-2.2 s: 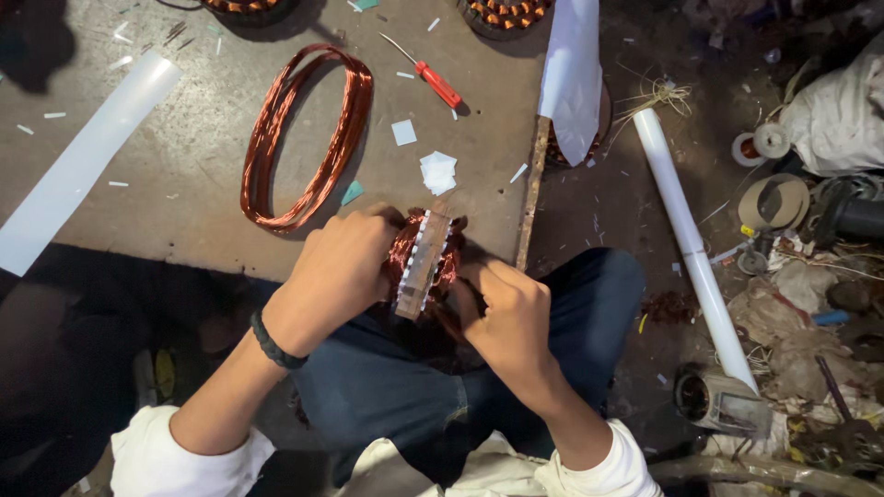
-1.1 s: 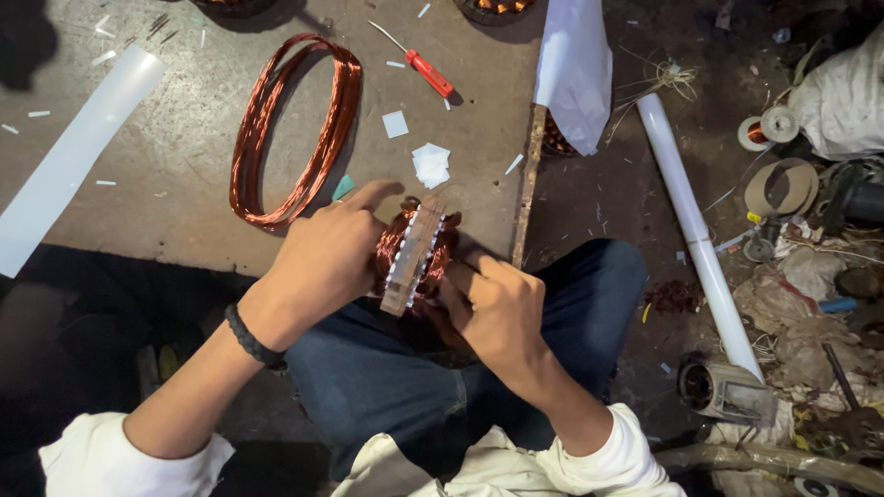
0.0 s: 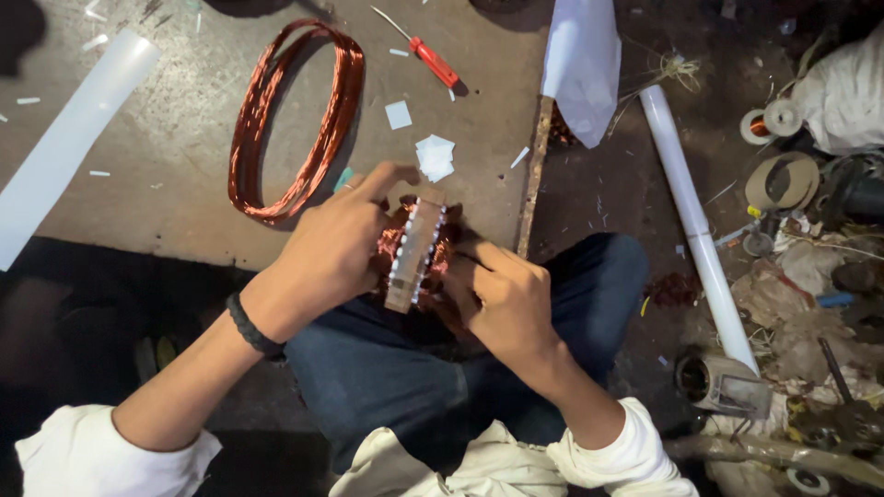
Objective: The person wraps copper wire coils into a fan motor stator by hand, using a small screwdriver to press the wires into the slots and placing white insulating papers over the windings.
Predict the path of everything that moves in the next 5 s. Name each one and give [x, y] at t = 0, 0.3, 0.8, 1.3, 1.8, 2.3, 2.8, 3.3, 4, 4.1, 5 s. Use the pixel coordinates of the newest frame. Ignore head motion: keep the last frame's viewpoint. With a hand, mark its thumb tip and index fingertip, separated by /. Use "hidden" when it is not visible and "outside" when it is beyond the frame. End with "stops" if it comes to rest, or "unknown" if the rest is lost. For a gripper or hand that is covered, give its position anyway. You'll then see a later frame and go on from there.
partly inserted copper wire coil: [447, 315] [454, 320] [451, 326] [451, 325] [451, 331] [455, 335] [459, 330] [449, 326] [455, 328] [454, 329] [468, 328]
left hand: [375, 259]/[384, 232] [379, 264]/[396, 240] [383, 264]/[388, 237] [388, 264]/[399, 236] [390, 254]/[393, 242] [390, 254]/[394, 240] [383, 255]/[382, 247] [378, 238]/[382, 226] stops
right hand: [445, 281]/[444, 265] [450, 278]/[447, 252] [445, 283]/[448, 264] [438, 282]/[443, 253] [447, 276]/[452, 253] [450, 280]/[447, 255] [454, 272]/[445, 250] [439, 290]/[429, 266] [436, 294]/[430, 273] [433, 296]/[429, 276] [459, 276]/[475, 264]

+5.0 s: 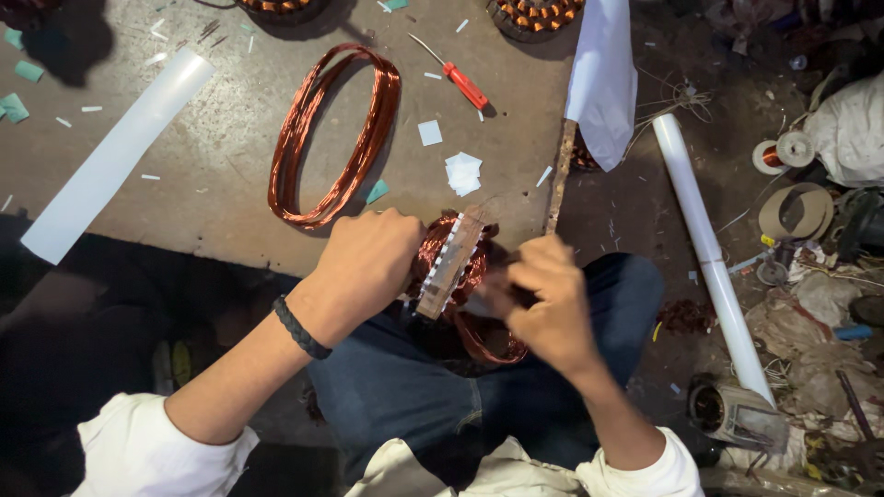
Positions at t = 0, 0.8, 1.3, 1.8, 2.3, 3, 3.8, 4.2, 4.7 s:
fan motor stator with copper windings: [450, 265] [448, 265] [449, 263] [447, 265] [425, 268] [421, 280] stops
partly inserted copper wire coil: [485, 341] [480, 339] [481, 340] [483, 348] [498, 259] stops
left hand: [404, 250]/[399, 248] [400, 255]/[395, 251] [404, 252]/[399, 248] [411, 263]/[414, 256] [411, 257]/[405, 225] [397, 277]/[410, 237] [397, 277]/[414, 239] [390, 280]/[413, 236] [398, 277]/[413, 239]
right hand: [477, 290]/[494, 279] [480, 286]/[483, 269] [471, 274]/[499, 264] [467, 303]/[449, 282] [409, 330]/[416, 300] [508, 238]/[498, 285] [485, 294]/[489, 289] [457, 290]/[459, 281] [453, 306]/[456, 285]

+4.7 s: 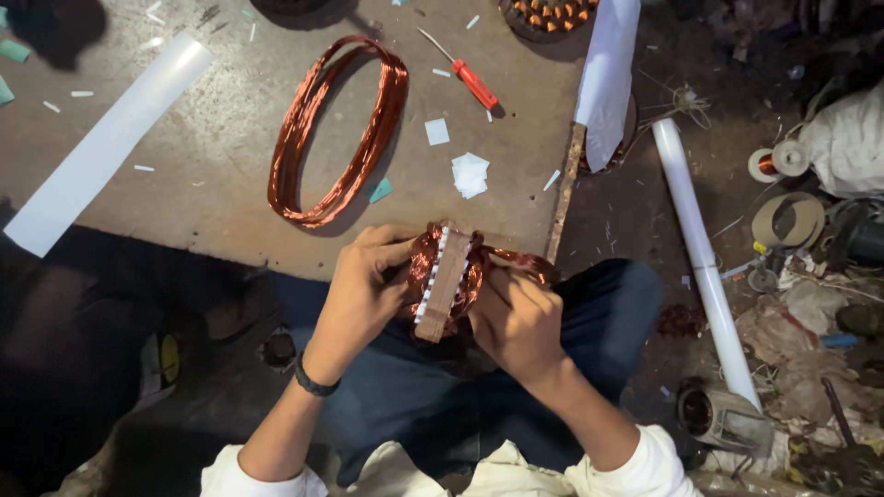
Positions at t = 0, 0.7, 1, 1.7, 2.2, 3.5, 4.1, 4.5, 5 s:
partly inserted copper wire coil: [519, 264] [527, 258] [528, 262] [528, 258] [528, 259] [490, 279] [488, 273] [490, 273] hidden
left hand: [417, 274]/[434, 237] [417, 280]/[438, 239] [419, 283]/[438, 243] [428, 277]/[439, 235] [427, 278]/[439, 239] [418, 280]/[435, 236] [435, 289]/[434, 291] [443, 290]/[437, 295] [433, 284]/[449, 261]
right hand: [470, 305]/[475, 284] [537, 287]/[519, 269] [565, 277]/[550, 236] [567, 279]/[559, 243] [567, 278]/[555, 254] [496, 314]/[464, 303] [469, 311]/[463, 296] [473, 313]/[468, 301] [478, 307]/[476, 282]

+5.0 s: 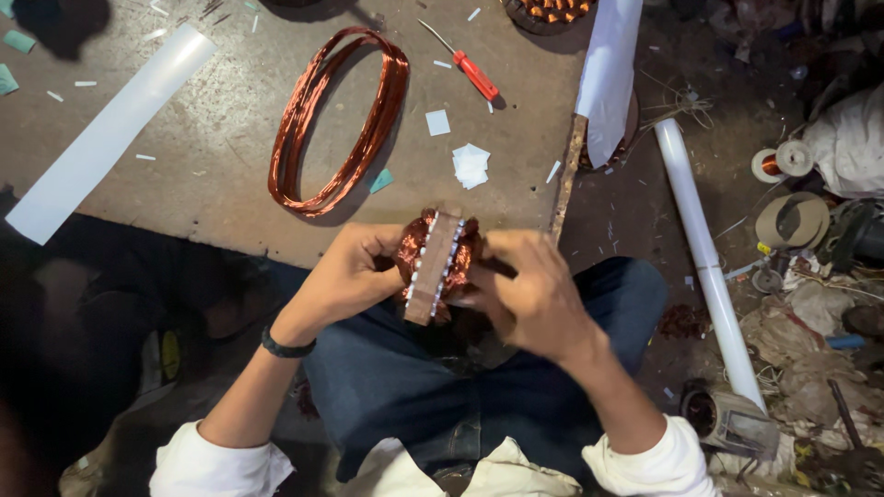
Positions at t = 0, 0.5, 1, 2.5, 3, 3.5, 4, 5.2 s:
left hand: [425, 271]/[441, 249] [416, 251]/[421, 255] [417, 253]/[413, 249] [408, 268]/[420, 247] [387, 268]/[398, 242] [399, 273]/[395, 266] [400, 268]/[407, 257] [393, 281]/[390, 264]
right hand: [470, 295]/[468, 269] [482, 282]/[504, 269] [489, 283]/[495, 275] [464, 287]/[477, 277] [460, 282]/[466, 257] [468, 281]/[471, 263] [470, 285]/[472, 268] [465, 282]/[467, 261]

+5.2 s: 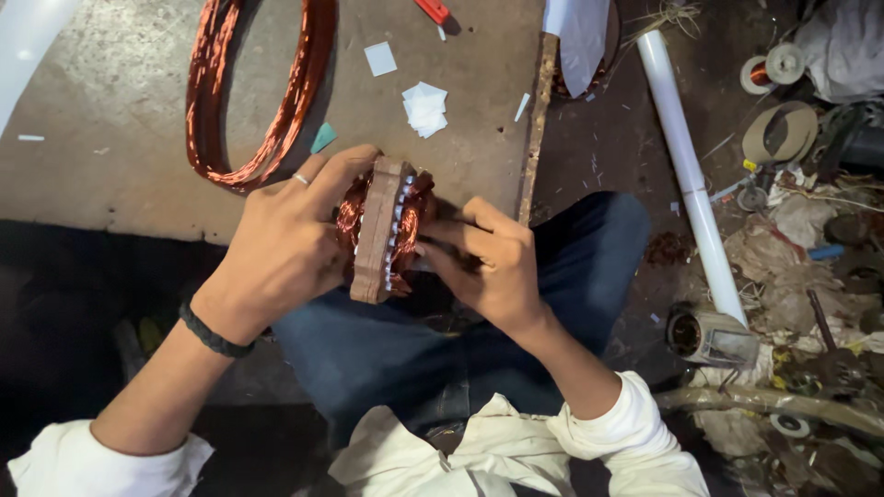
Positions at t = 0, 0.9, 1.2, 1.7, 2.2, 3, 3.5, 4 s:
fan motor stator with copper windings: [380, 231] [397, 239] [392, 236] [392, 236] [396, 224] [393, 223] [395, 223] [403, 225]
small white insulating paper square: hidden hidden hidden hidden hidden [461, 188] [462, 190] [494, 258]
left hand: [345, 255]/[338, 237] [351, 246]/[356, 230] [355, 253]/[343, 247] [358, 245]/[364, 224] [345, 250]/[334, 250] [401, 295]/[357, 249] [398, 288]/[378, 232] [395, 292]/[370, 246]
right hand: [426, 247]/[425, 223] [438, 260]/[439, 244] [430, 250]/[437, 236] [432, 259]/[426, 244] [489, 158]/[483, 122] [468, 210]/[469, 156] [468, 215]/[457, 169] [505, 270]/[475, 251]

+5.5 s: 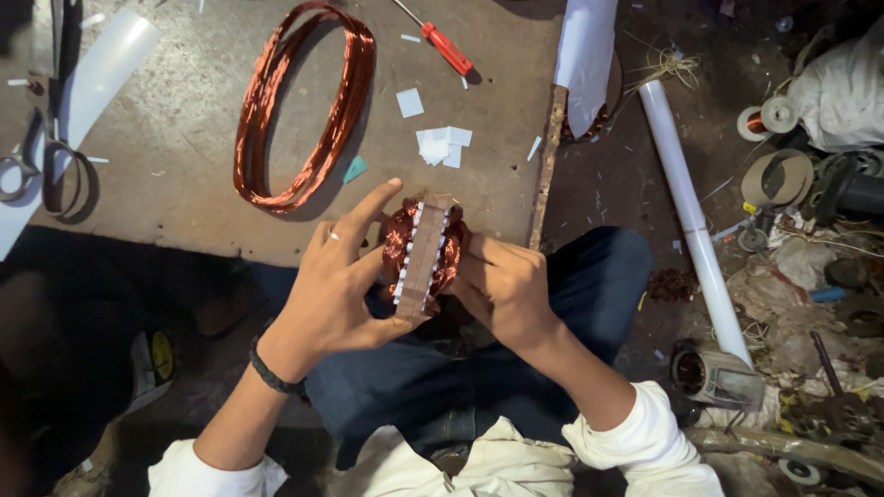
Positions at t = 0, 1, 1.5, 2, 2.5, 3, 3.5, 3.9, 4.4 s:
fan motor stator with copper windings: [423, 257] [424, 257] [428, 250] [425, 242] [422, 239] [418, 236] [416, 235] [424, 233] [433, 213]
left hand: [420, 315]/[410, 250] [439, 322]/[380, 227] [423, 289]/[381, 225] [414, 273]/[388, 216] [405, 270]/[387, 216] [395, 263]/[381, 218] [386, 262]/[379, 213] [406, 258]/[394, 211] [414, 225]/[406, 183]
right hand: [448, 279]/[452, 267] [463, 269]/[466, 261] [457, 270]/[451, 261] [451, 268]/[451, 259] [451, 271]/[448, 253] [444, 267]/[443, 251] [440, 272]/[442, 254] [457, 278]/[444, 264] [461, 266]/[443, 241]

